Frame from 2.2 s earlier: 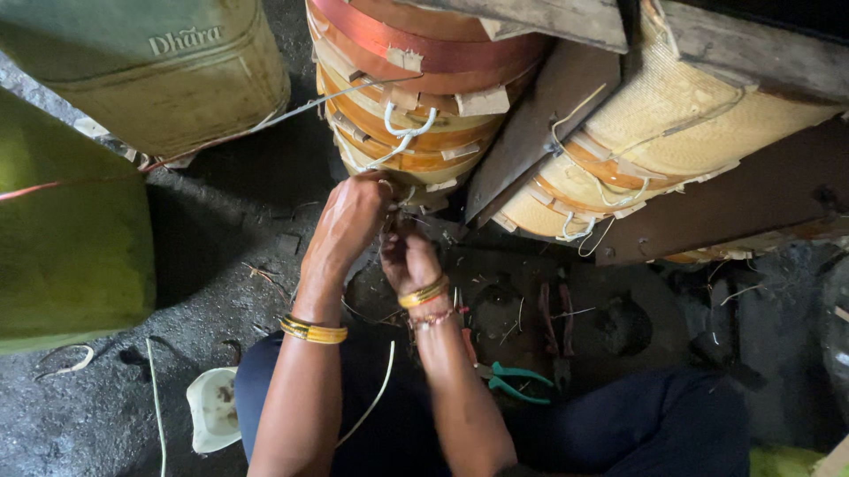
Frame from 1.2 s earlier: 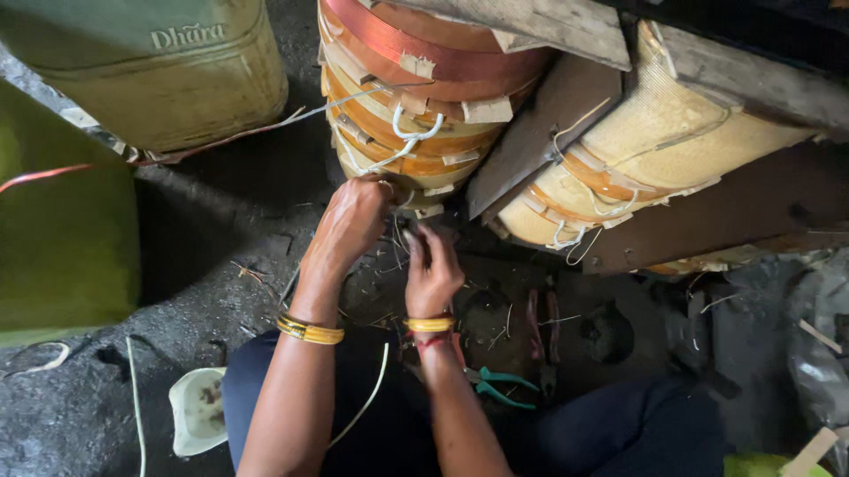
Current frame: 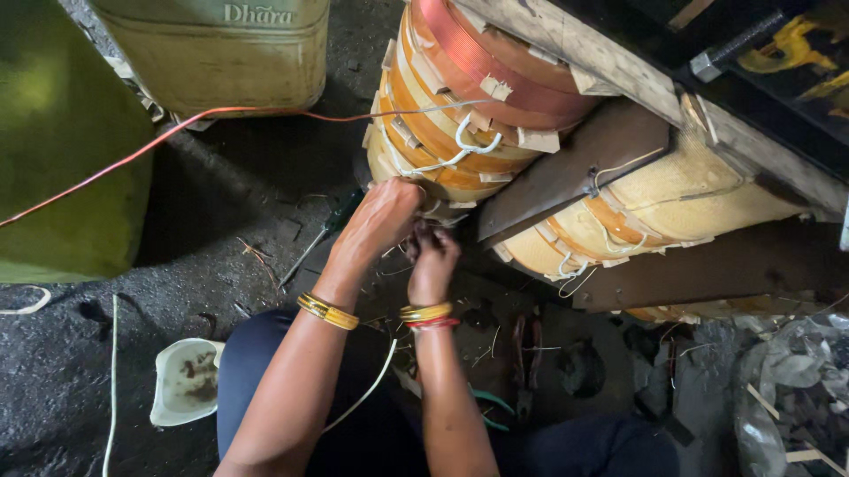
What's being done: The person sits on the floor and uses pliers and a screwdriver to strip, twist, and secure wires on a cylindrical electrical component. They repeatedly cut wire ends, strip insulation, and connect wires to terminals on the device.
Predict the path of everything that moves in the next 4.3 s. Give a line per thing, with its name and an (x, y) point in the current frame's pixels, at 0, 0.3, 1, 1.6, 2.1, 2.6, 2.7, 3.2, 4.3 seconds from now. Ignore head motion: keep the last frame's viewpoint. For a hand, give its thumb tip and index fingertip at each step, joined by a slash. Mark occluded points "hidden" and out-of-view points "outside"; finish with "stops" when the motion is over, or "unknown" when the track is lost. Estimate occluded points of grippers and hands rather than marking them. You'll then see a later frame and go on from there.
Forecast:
teal-handled cutting pliers: (490, 407) (490, 407) (490, 407) (490, 407) hidden hidden hidden (468, 399) (410, 275)
left hand: (407, 212)/(409, 205) (411, 214)/(411, 207) (418, 211)/(416, 208) (418, 215)/(414, 208) (420, 208)/(414, 204) (415, 212)/(412, 207) (420, 222)/(413, 211) (412, 221)/(409, 222) (421, 223)/(416, 222)
right hand: (421, 227)/(426, 217) (432, 237)/(446, 230) (432, 235)/(440, 226) (436, 234)/(434, 238) (431, 221)/(426, 223) (427, 233)/(432, 221) (426, 222)/(427, 221) (479, 395)/(471, 357) (401, 275)/(400, 269)

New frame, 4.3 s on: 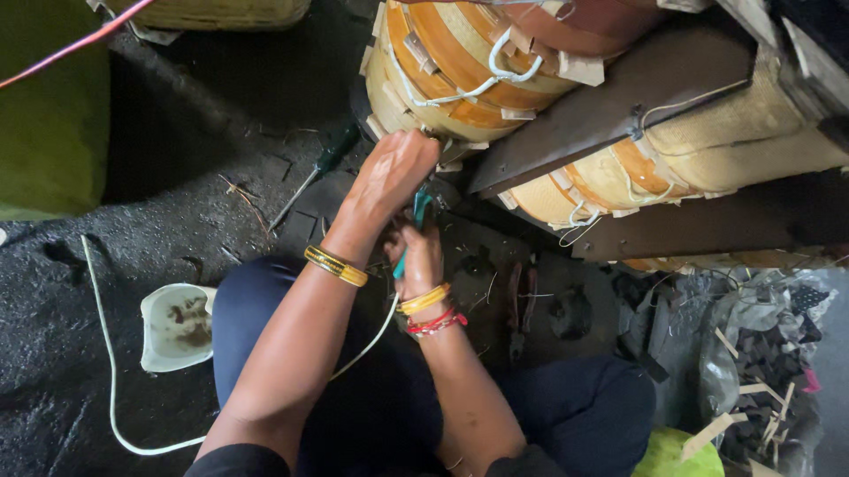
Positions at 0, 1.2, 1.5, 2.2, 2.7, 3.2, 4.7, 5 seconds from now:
teal-handled cutting pliers: (418, 219) (474, 314) (467, 331) (480, 340) (490, 348) (509, 360) hidden hidden
thin lead wire with white looped sleeve: (432, 140) (412, 144) (441, 156) (449, 161) stops
thin paper-covered copper lead wires: hidden hidden (720, 251) (763, 279) outside outside (787, 301) (699, 277)
left hand: (426, 162)/(420, 161) (421, 154)/(424, 150) (458, 159)/(447, 155) (735, 314)/(736, 292) (703, 374)/(719, 369) (721, 321)/(751, 294) (772, 334)/(790, 318) (657, 342)/(663, 356)
right hand: (401, 218)/(400, 211) (455, 324)/(461, 325) (443, 337)/(457, 311) (450, 323)/(454, 299) (455, 321)/(458, 300) (459, 315)/(460, 294) (485, 311)/(485, 287) (535, 325)/(523, 301)

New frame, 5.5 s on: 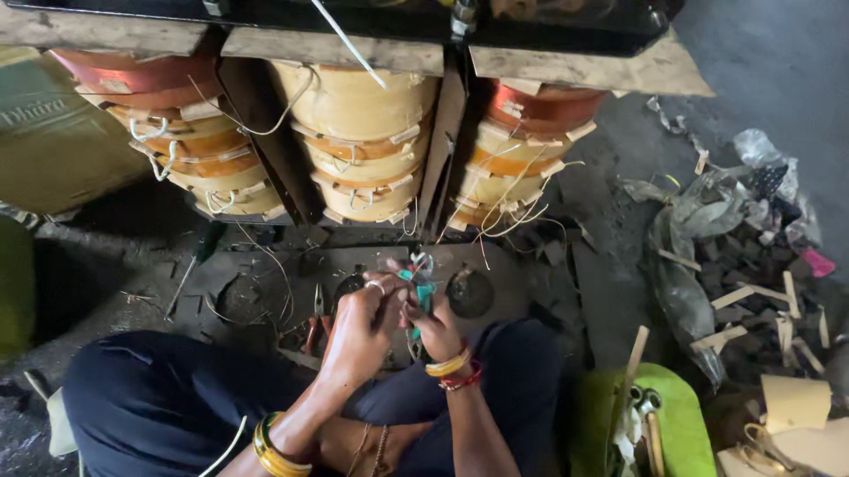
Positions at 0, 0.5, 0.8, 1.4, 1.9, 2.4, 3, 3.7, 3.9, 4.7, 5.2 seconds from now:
teal-handled cutting pliers: (421, 289) (428, 285) (428, 300) (410, 320) (525, 271) (534, 274) (525, 270) (387, 417) (387, 424) (430, 400) (430, 400)
thin paper-covered copper lead wires: (501, 201) (501, 201) (501, 201) (501, 201) (501, 201) (507, 166) (520, 175) (512, 202) (512, 201) (506, 179) (505, 189)
left hand: (402, 298)/(406, 289) (408, 298)/(412, 296) (394, 316)/(398, 306) (470, 129)/(536, 73) (486, 199)/(486, 150) (501, 186)/(499, 177) (480, 205)/(504, 206) (514, 235)/(514, 224) (507, 243)/(507, 242) (505, 211)/(510, 194) (522, 231)/(530, 207)
right hand: (398, 299)/(392, 279) (408, 299)/(400, 268) (410, 311)/(404, 297) (391, 325)/(396, 329) (482, 269)/(499, 239) (498, 269)/(490, 268) (497, 268)/(494, 270) (394, 452)/(415, 443) (403, 423)/(431, 404) (447, 315)/(466, 297) (624, 290)/(638, 291)

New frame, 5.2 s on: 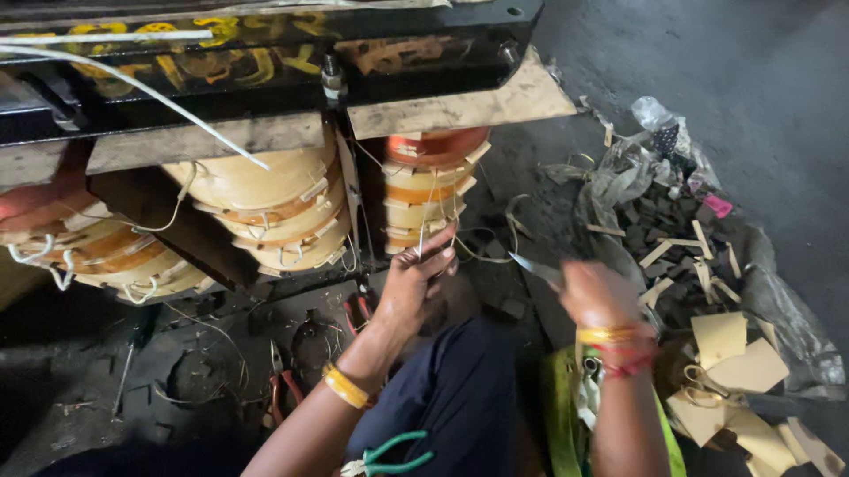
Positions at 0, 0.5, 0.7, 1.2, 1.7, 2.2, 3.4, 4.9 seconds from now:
teal-handled cutting pliers: (385, 457) (385, 457) (385, 457) (385, 457) (385, 457) (385, 457) (385, 457) (417, 360)
small knife: (537, 270) (503, 215) (495, 213) hidden hidden hidden hidden (423, 474)
thin paper-covered copper lead wires: (427, 219) (432, 209) (431, 209) (445, 226) (442, 222) (435, 232) (432, 245) (419, 214)
left hand: (450, 256)/(454, 230) (436, 232)/(430, 234) (444, 248)/(454, 232) (477, 264)/(486, 245) (467, 265)/(477, 255) (455, 276)/(463, 278) (451, 303)/(457, 303) (399, 262)/(398, 253)
right hand: (557, 283)/(569, 280) (496, 226)/(485, 232) (496, 225)/(486, 227) (479, 196)/(474, 192) (486, 219)/(480, 217) (474, 256)/(463, 254) (497, 291)/(489, 286) (406, 377)/(411, 380)

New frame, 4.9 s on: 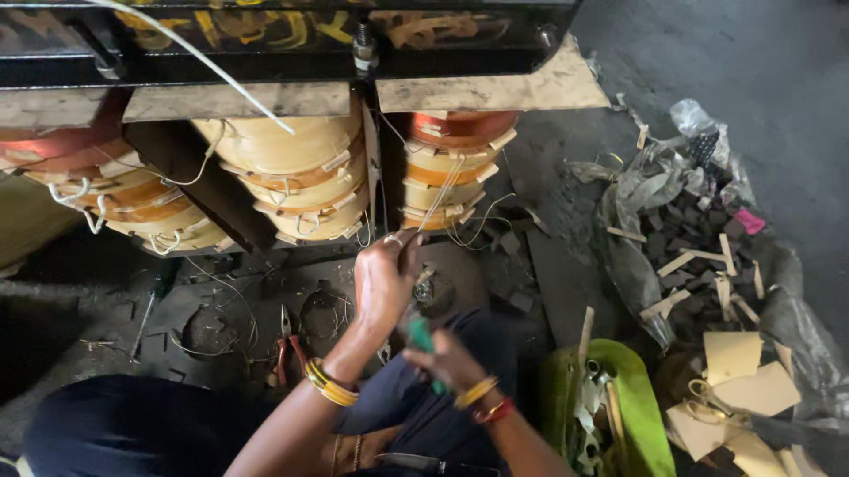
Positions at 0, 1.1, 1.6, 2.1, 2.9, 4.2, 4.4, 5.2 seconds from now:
teal-handled cutting pliers: (422, 338) (448, 293) (417, 312) (412, 318) (376, 349) (303, 355) (322, 358) (299, 395)
long white insulation sleeve: hidden outside outside outside (223, 430) (285, 398) (289, 397) (275, 395)
thin paper-covered copper lead wires: (439, 196) hidden hidden hidden (462, 212) hidden hidden hidden
left hand: (415, 241)/(414, 232) (392, 275)/(386, 271) outside outside (227, 436)/(222, 415) (287, 350)/(305, 308) (288, 353)/(310, 310) (260, 324)/(270, 281)
right hand: (409, 355)/(414, 359) (480, 289)/(465, 293) (422, 314)/(420, 321) (426, 297)/(417, 302) (389, 367)/(381, 352) (327, 371)/(325, 363) (338, 373)/(344, 377) (317, 411)/(319, 400)

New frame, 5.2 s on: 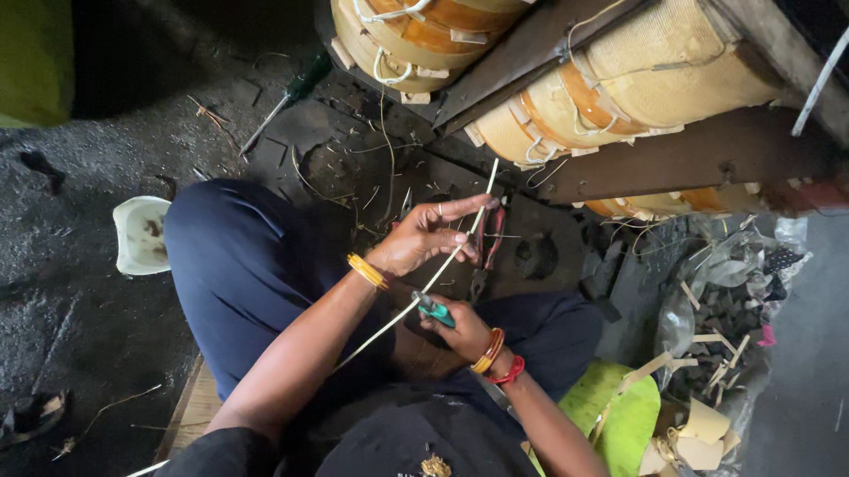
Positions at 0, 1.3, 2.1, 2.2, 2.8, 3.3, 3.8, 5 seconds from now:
teal-handled cutting pliers: (435, 311) (583, 343) stops
short white sleeve piece: hidden (747, 262) (756, 278) (720, 298) (634, 294) (634, 294) (709, 246) (708, 230)
short white sleeve piece: hidden (630, 250) (634, 242) (628, 244) (636, 248) (630, 247) (638, 252) (652, 246)
thin paper-covered copper lead wires: hidden (691, 207) (664, 205) (659, 208) (648, 214) (645, 211) (693, 192) (690, 186)
left hand: (464, 243)/(486, 202) (713, 211)/(693, 199) (703, 211)/(698, 205) (695, 213)/(691, 207) (707, 216)/(705, 209) (702, 213)/(702, 206) (713, 218)/(715, 214) (722, 201)/(713, 203)
right hand: (424, 323)/(420, 310) (742, 277)/(748, 267) (758, 283)/(752, 276) (720, 298)/(724, 288) (640, 278)/(655, 256) (644, 275)/(659, 252) (726, 231)/(739, 235) (686, 250)/(669, 244)

